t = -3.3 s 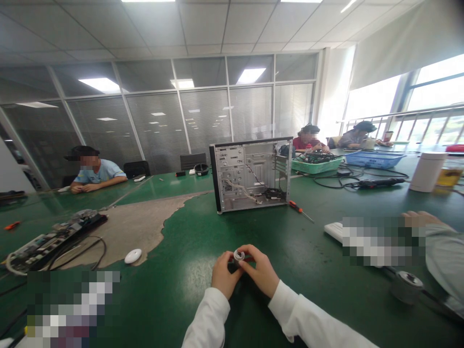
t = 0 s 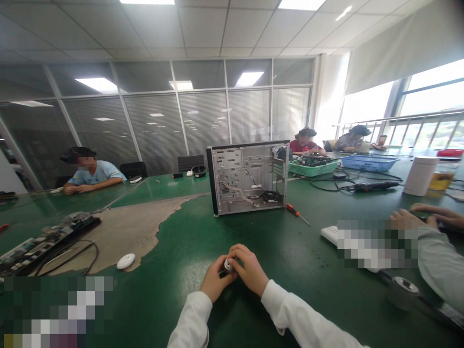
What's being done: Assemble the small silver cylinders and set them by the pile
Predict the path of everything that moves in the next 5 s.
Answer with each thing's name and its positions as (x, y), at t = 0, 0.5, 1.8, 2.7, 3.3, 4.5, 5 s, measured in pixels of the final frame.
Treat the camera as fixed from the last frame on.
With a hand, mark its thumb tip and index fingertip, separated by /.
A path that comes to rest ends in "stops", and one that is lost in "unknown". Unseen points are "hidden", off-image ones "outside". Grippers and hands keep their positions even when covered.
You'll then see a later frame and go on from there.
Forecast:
right hand: (232, 261)/(229, 262) (241, 258)/(239, 259) (259, 258)/(250, 255) (250, 261)/(241, 250) (235, 278)/(229, 261) unknown

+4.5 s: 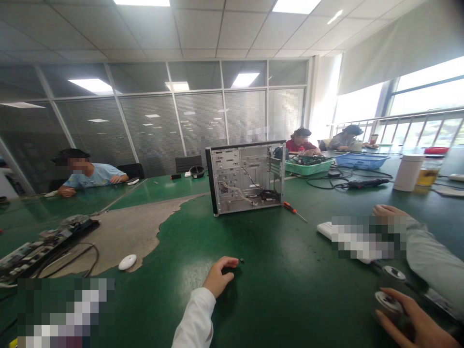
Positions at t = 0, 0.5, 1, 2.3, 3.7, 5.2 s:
small silver cylinder: hidden hidden (400, 292) (383, 285) stops
left hand: (230, 277)/(239, 263) (231, 277)/(238, 261) (231, 277)/(238, 260) (231, 275)/(236, 258) (224, 266)/(226, 253) (225, 268)/(227, 255)

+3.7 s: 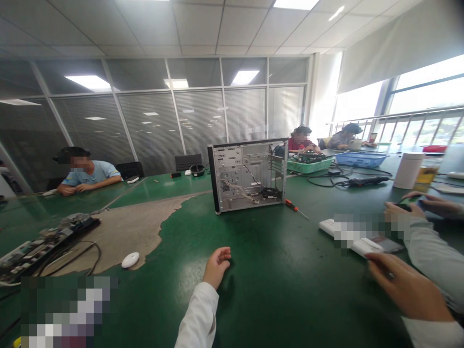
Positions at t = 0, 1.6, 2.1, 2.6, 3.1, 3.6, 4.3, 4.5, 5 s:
small silver cylinder: (394, 274) (394, 274) (394, 274) (387, 277) (317, 273) (264, 270) (226, 259) stops
left hand: (228, 264)/(230, 250) (229, 265)/(231, 253) (229, 265)/(231, 253) (229, 265)/(231, 253) (229, 265)/(231, 253) (229, 265)/(231, 252) (220, 253)/(225, 249) (221, 254)/(225, 250) (227, 269)/(229, 250)

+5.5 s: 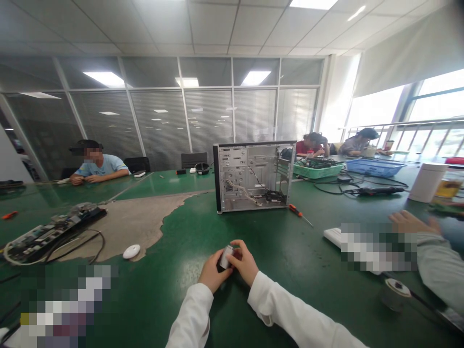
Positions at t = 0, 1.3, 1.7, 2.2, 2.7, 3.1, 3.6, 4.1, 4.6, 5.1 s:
left hand: (230, 269)/(228, 250) (223, 250)/(227, 263) (221, 248)/(228, 263) (221, 249)/(227, 258) (225, 254)/(221, 252) (221, 251)/(220, 262) (218, 247)/(225, 256) (218, 247)/(225, 265) (227, 257)/(223, 255) (226, 256)/(222, 257)
right hand: (229, 257)/(232, 245) (230, 254)/(230, 245) (231, 252)/(230, 248) (234, 248)/(234, 247) (235, 249)/(234, 244) (234, 248)/(231, 247) (233, 253)/(230, 244) (235, 250)/(232, 244) stops

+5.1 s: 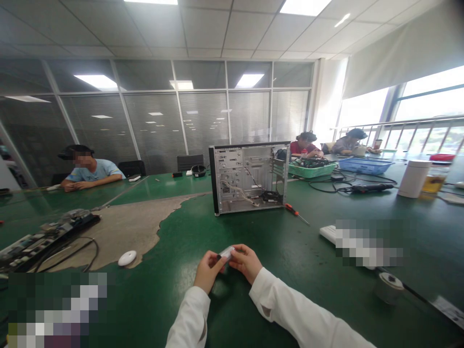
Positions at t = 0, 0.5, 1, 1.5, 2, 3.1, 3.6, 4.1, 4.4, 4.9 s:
left hand: (225, 258)/(221, 260) (229, 263)/(225, 249) (229, 263)/(226, 252) (229, 263)/(226, 252) (225, 259)/(220, 249) (217, 254)/(216, 251) (227, 264)/(222, 259) (230, 271)/(229, 261) (231, 273)/(231, 262) (230, 271)/(227, 259)
right hand: (234, 251)/(233, 249) (233, 248)/(231, 253) (232, 249)/(226, 261) (232, 249)/(226, 267) (230, 253)/(227, 263) (229, 258)/(232, 258) (235, 249)/(236, 251) (231, 254)/(232, 254) (231, 255)/(232, 254) (229, 259)/(227, 257)

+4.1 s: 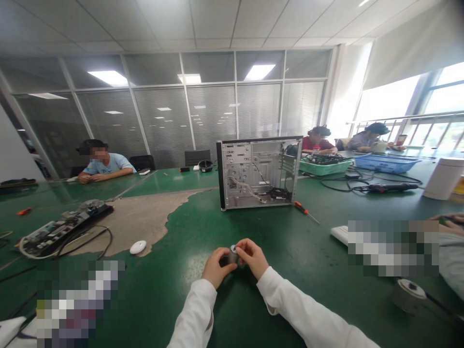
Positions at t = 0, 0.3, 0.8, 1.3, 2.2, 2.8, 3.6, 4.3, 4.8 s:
tiny black cap: hidden hidden hidden hidden (242, 244) (239, 258) stops
left hand: (236, 266)/(235, 255) (237, 268)/(237, 257) (236, 265)/(233, 254) (237, 266)/(233, 255) (237, 266)/(232, 255) (237, 266)/(232, 255) (233, 261)/(231, 249) (230, 260)/(226, 246) (229, 260)/(227, 246)
right hand: (238, 249)/(238, 249) (238, 251)/(238, 250) (235, 254)/(233, 252) (234, 251)/(233, 253) (244, 248)/(243, 243) (244, 263)/(240, 256) (258, 250)/(249, 247) (257, 249)/(250, 247) (248, 251)/(243, 244)

